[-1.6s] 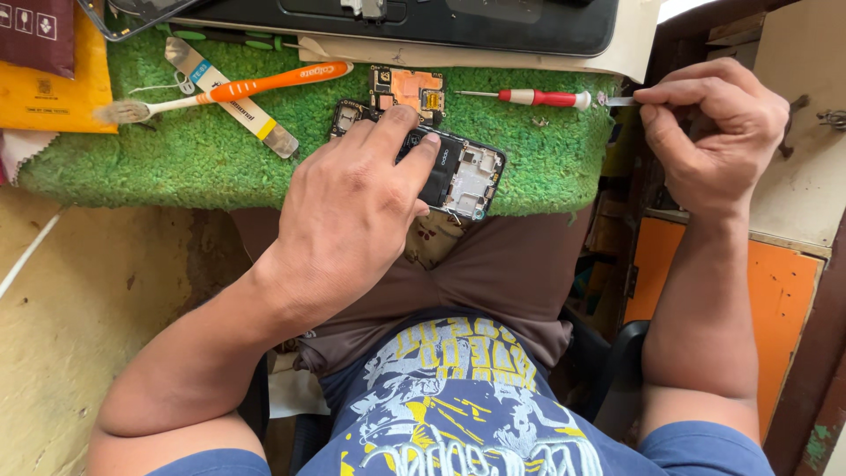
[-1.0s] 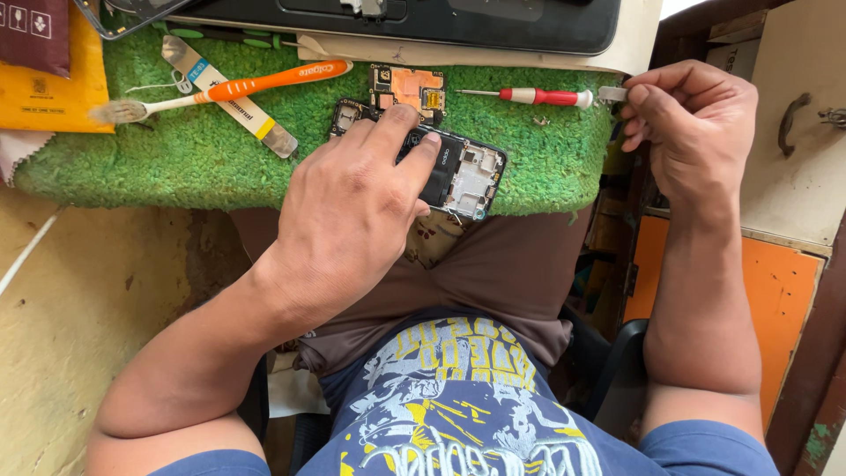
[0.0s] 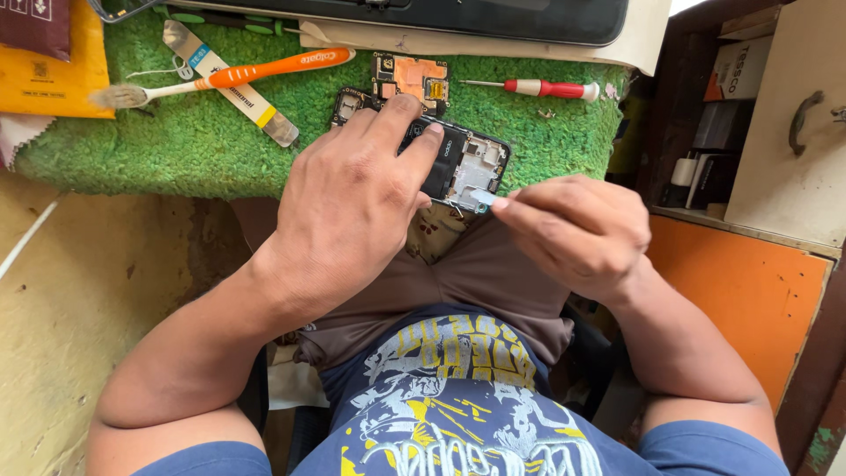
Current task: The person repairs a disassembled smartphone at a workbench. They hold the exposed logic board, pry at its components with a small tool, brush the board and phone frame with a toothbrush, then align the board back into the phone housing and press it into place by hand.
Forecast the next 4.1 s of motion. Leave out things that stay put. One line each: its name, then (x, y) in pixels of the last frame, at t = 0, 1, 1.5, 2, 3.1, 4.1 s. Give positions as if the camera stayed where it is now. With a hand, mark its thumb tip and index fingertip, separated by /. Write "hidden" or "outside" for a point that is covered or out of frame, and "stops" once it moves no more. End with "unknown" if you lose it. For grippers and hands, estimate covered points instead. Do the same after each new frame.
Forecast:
small flat metal pry blade: (488, 198) (468, 199) (468, 190) (469, 192) (468, 180) (473, 181)
left hand: (420, 203)/(431, 131) (415, 181)/(428, 130) (415, 180)/(428, 128) (414, 179)/(427, 127) (412, 177)/(428, 126) (414, 185)/(429, 124)
right hand: (509, 207)/(503, 200) (478, 229)/(468, 211) (483, 220)/(472, 202) (488, 221)/(473, 200) (486, 212)/(471, 191) (485, 206)/(476, 188)

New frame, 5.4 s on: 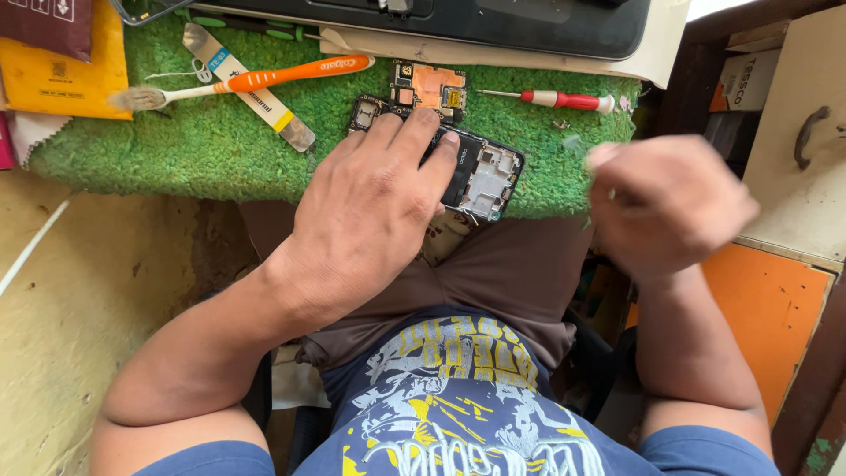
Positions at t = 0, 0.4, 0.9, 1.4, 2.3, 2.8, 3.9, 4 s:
small flat metal pry blade: (576, 147) (631, 123) (584, 126) (509, 139) stops
orange and white toothbrush: (245, 82) (245, 82) (245, 82) (245, 82) (638, 138) (584, 160) (602, 185) (588, 186)
right hand: (609, 148)/(607, 161) (661, 117)/(657, 113) (614, 122)/(630, 123) (516, 85)/(515, 82) (662, 129)/(631, 107) (623, 149)/(590, 141) (615, 176)/(599, 166) (625, 165)/(605, 155)

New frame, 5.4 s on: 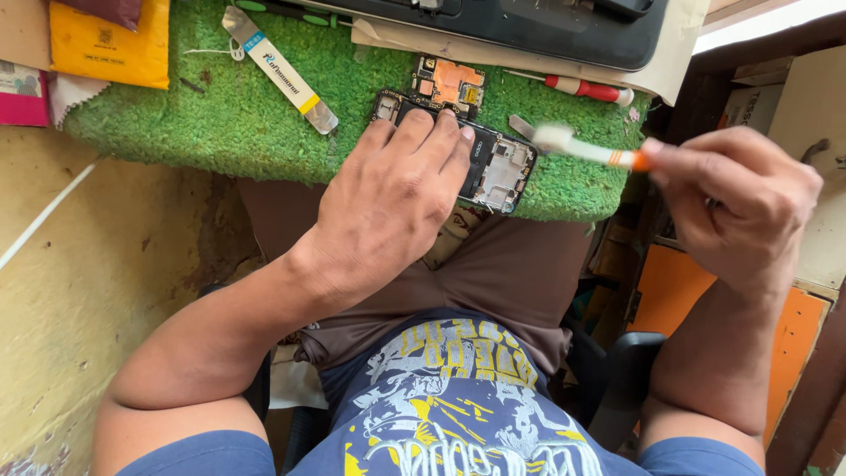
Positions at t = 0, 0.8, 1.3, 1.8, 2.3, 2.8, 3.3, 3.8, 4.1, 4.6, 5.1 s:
orange and white toothbrush: (642, 160) (632, 153) (615, 163) (600, 169) (604, 158) (615, 167) (623, 152) (632, 158) (629, 144) (622, 140) (607, 181)
right hand: (646, 162)/(635, 148) (633, 165)/(616, 156) (620, 161)/(612, 153) (626, 167)/(604, 157) (617, 150)/(607, 142) (625, 162)/(616, 149) (628, 155)/(618, 139) (650, 152)/(644, 133) (637, 153)/(621, 139) (640, 142)/(631, 131) (621, 180)/(612, 171)

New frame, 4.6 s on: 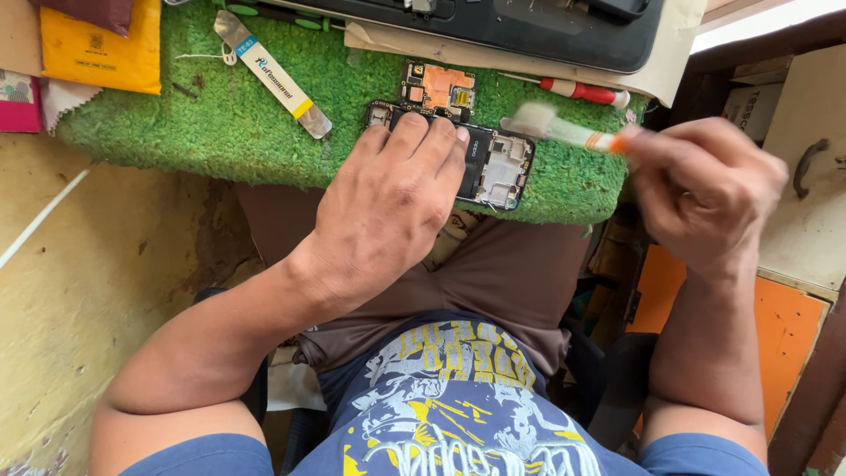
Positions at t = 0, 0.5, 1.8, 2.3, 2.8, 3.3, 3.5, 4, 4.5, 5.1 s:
orange and white toothbrush: (621, 143) (606, 184) (643, 107) (621, 140) (593, 138) (597, 132) (564, 183) (583, 161) (603, 128) (524, 125)
phone logic board: (439, 89) (439, 89) (448, 77) (468, 105) (470, 116) (464, 104) (470, 104) (471, 121) (474, 128) (452, 117)
left hand: (436, 183)/(456, 126) (433, 177)/(453, 125) (430, 83)/(421, 63) (442, 75)/(449, 106) (447, 90)/(454, 120) (436, 84)/(441, 118) (436, 89)/(441, 122) (445, 101)/(447, 136) (450, 111)/(448, 145) (420, 92)/(409, 104)
right hand: (639, 144)/(630, 133) (621, 182)/(612, 173) (646, 111)/(656, 87) (619, 140)/(626, 116) (602, 137)/(597, 116) (622, 131)/(621, 107) (588, 170)/(584, 153) (600, 149)/(593, 133) (626, 124)/(624, 97) (522, 104)/(517, 69)

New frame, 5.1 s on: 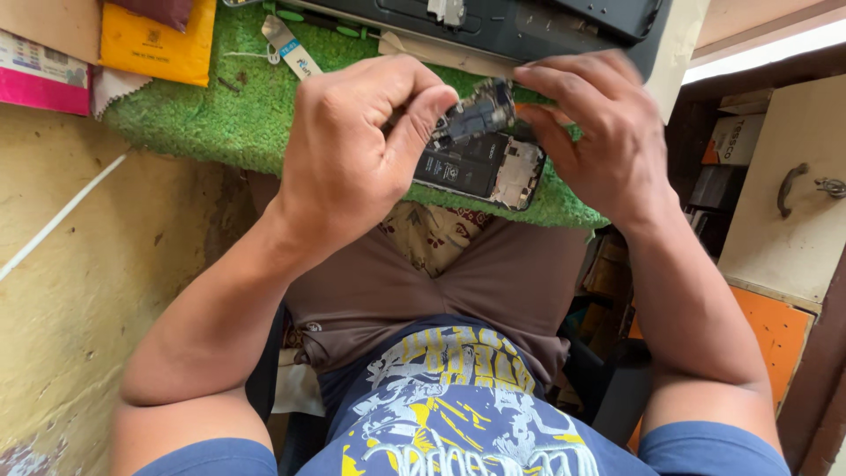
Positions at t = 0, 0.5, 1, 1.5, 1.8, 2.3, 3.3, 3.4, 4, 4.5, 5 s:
orange and white toothbrush: (548, 128) (489, 126) stops
phone logic board: (473, 115) (529, 196) (541, 192) (545, 194) (536, 193) (560, 184) (531, 186) (527, 188) stops
open smartphone housing with battery: (459, 161) (459, 161) (459, 161) (459, 161) (459, 161) (459, 161) (459, 161) (477, 173) stops
left hand: (447, 91)/(435, 102) (520, 162)/(525, 153) (544, 151)/(540, 142) (539, 184)/(559, 121) (533, 175)/(560, 113) (555, 156)/(582, 101) (496, 181)/(479, 159) (488, 196)/(468, 172) (468, 211)/(458, 175) (470, 210)/(460, 175) (472, 213)/(466, 172)
right hand: (532, 113)/(529, 80) (545, 241)/(567, 144) (545, 228)/(566, 151) (538, 245)/(581, 153) (534, 230)/(570, 156) (556, 218)/(604, 156) (547, 221)/(551, 163) (545, 223)/(548, 166) (534, 225)/(557, 150) (532, 229)/(547, 169) (534, 226)/(539, 187)

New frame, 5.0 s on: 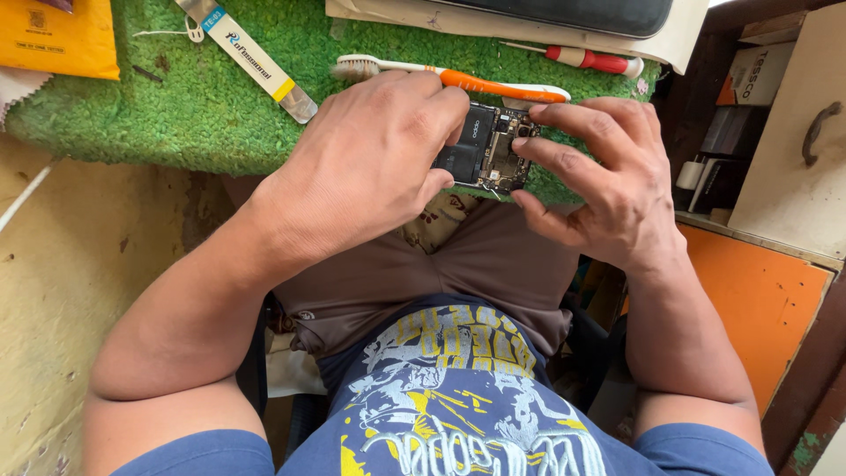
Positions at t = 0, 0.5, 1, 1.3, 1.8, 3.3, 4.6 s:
phone logic board: (509, 151) (511, 152) (513, 153) (514, 154) (510, 158) (508, 160) (527, 122)
open smartphone housing with battery: (452, 140) (454, 142) (456, 144) (457, 144) (454, 143) (456, 142) (469, 133)
left hand: (449, 181)/(436, 135) (447, 180)/(440, 134) (447, 185)/(477, 109) (443, 185)/(479, 117) (440, 175)/(486, 126) (436, 185)/(490, 129) (462, 198)/(451, 96)
right hand: (522, 189)/(525, 145) (514, 190)/(506, 149) (518, 189)/(508, 155) (521, 192)/(510, 160) (516, 193)/(508, 164) (512, 202)/(562, 123) (557, 170)/(584, 112)

